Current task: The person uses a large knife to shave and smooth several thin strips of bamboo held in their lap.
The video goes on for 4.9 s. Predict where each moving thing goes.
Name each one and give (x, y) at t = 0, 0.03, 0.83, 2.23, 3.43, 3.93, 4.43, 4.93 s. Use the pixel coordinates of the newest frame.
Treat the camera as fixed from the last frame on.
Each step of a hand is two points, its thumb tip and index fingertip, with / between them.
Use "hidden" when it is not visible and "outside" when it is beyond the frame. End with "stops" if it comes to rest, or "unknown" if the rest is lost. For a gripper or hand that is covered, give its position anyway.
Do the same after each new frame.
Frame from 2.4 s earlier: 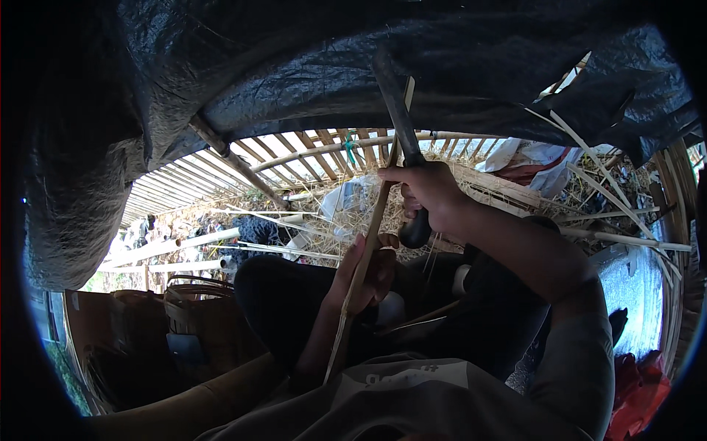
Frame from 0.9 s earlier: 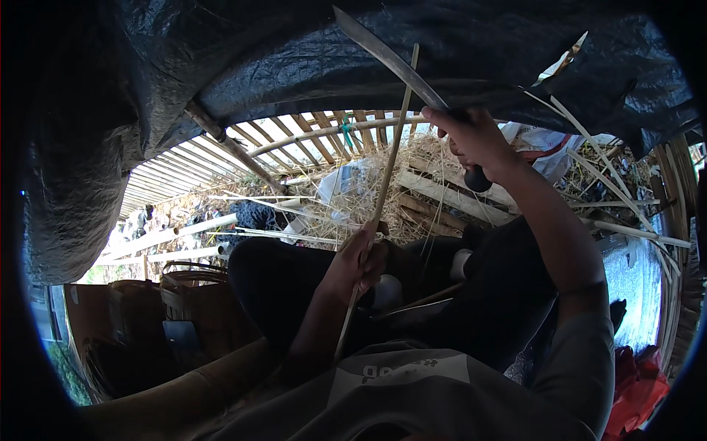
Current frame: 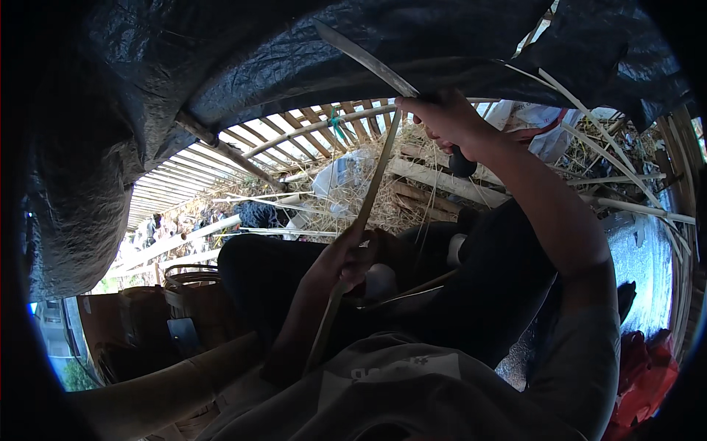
large knife with dark handle: (400, 85) (399, 86) (334, 181) (350, 182) (384, 140) (340, 207) (339, 212) (331, 196)
left hand: (358, 223)/(371, 240) (356, 221)/(368, 239) (348, 219)/(360, 227) (365, 224)/(375, 232) (365, 227)/(376, 241) (357, 219)/(369, 232) (359, 227)/(370, 241) (354, 217)/(361, 221)
right hand: (397, 101)/(422, 120) (397, 103)/(422, 122) (370, 184)/(406, 186) (384, 182)/(419, 179) (401, 145)/(434, 141) (370, 205)/(406, 193) (368, 213)/(398, 200) (362, 191)/(394, 179)

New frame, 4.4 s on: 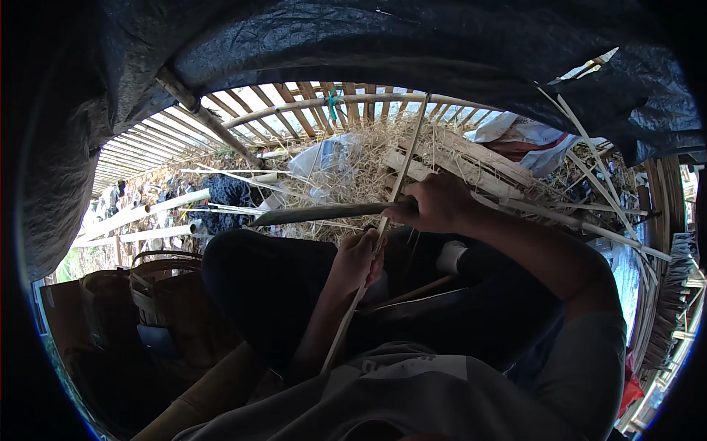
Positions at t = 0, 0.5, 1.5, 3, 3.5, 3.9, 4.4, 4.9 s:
large knife with dark handle: (351, 211) (344, 191) (350, 195) (359, 177) (399, 127) (411, 119) (366, 156) (360, 165)
left hand: (373, 230)/(385, 247) (371, 219)/(382, 226) (369, 224)/(380, 229) (375, 225)/(385, 230) (380, 230)/(390, 236) (380, 230)/(392, 239) (374, 230)/(387, 241) (371, 215)/(387, 230)
right hand: (389, 217)/(417, 205) (385, 192)/(414, 181) (382, 207)/(411, 187) (395, 185)/(424, 170) (427, 143)/(452, 140) (436, 135)/(463, 140) (392, 184)/(416, 183) (378, 204)/(395, 214)

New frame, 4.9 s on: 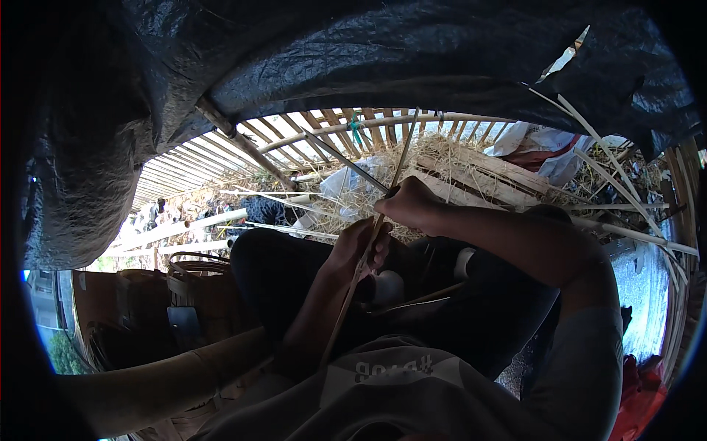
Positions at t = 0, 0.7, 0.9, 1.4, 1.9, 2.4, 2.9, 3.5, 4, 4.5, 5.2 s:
large knife with dark handle: (362, 174) (357, 177) (353, 210) (359, 189) (360, 198) (368, 175) (381, 154) (390, 174) (404, 150) (406, 150) (452, 120)
thin bamboo strip: (376, 232) (370, 222) (373, 225) (372, 220) (373, 222) (379, 222) (379, 221) (383, 225) (388, 226) stops
left hand: (373, 216)/(388, 229) (366, 221)/(378, 225) (370, 227)/(379, 231) (369, 221)/(377, 223) (373, 221)/(380, 226) (379, 220)/(387, 225) (377, 220)/(386, 225) (381, 225)/(390, 230) (387, 228)/(394, 233) stops
right hand: (379, 206)/(395, 215) (384, 194)/(422, 205) (379, 216)/(415, 204) (390, 198)/(419, 184) (387, 206)/(415, 183) (399, 184)/(424, 168) (407, 167)/(437, 157) (421, 176)/(445, 162) (439, 149)/(455, 138) (442, 146)/(455, 136) (458, 120)/(472, 145)

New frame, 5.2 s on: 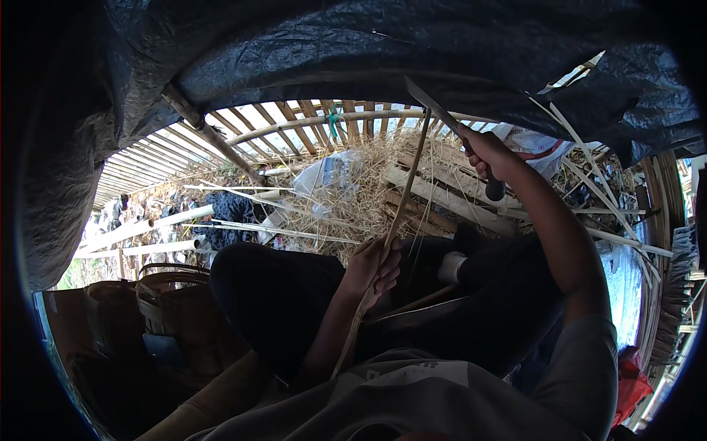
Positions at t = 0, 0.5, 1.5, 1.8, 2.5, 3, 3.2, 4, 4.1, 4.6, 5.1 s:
large knife with dark handle: (453, 123) (443, 162) (348, 224) (350, 222) (354, 209) (363, 195) (390, 153) (383, 179) (410, 130) (385, 180) (383, 187)
thin bamboo strip: (389, 239) (371, 230) (379, 238) (379, 237) (377, 241) (376, 236) (378, 237) (387, 243) (394, 242) (390, 242) (388, 241)
left hand: (387, 237)/(397, 248) (369, 229)/(379, 235) (376, 227)/(390, 240) (375, 225)/(391, 238) (373, 235)/(386, 247) (375, 227)/(388, 234) (370, 223)/(385, 237) (382, 240)/(393, 253) (393, 235)/(404, 247) (384, 236)/(397, 251) (381, 237)/(392, 253)
right hand: (459, 125)/(471, 152) (454, 155)/(444, 193) (391, 229)/(413, 209) (394, 226)/(412, 200) (403, 211)/(425, 197) (408, 194)/(425, 176) (430, 158)/(449, 149) (415, 182)/(436, 165) (435, 145)/(455, 138) (417, 175)/(438, 164) (425, 187)/(442, 169)

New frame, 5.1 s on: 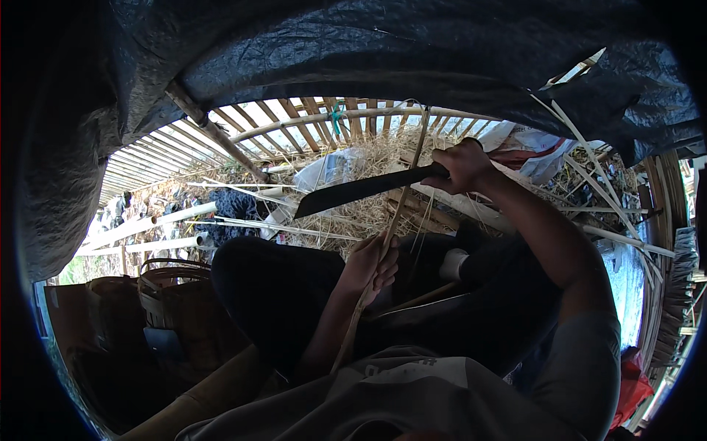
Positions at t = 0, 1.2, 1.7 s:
large knife with dark handle: (387, 182) (477, 155) (473, 129)
thin bamboo strip: (390, 235) (378, 230) (370, 227)
left hand: (383, 231)/(394, 247) (373, 223)/(389, 236) (366, 217)/(382, 231)
right hand: (428, 183)/(445, 165) (482, 152)/(503, 164) (483, 131)/(504, 163)

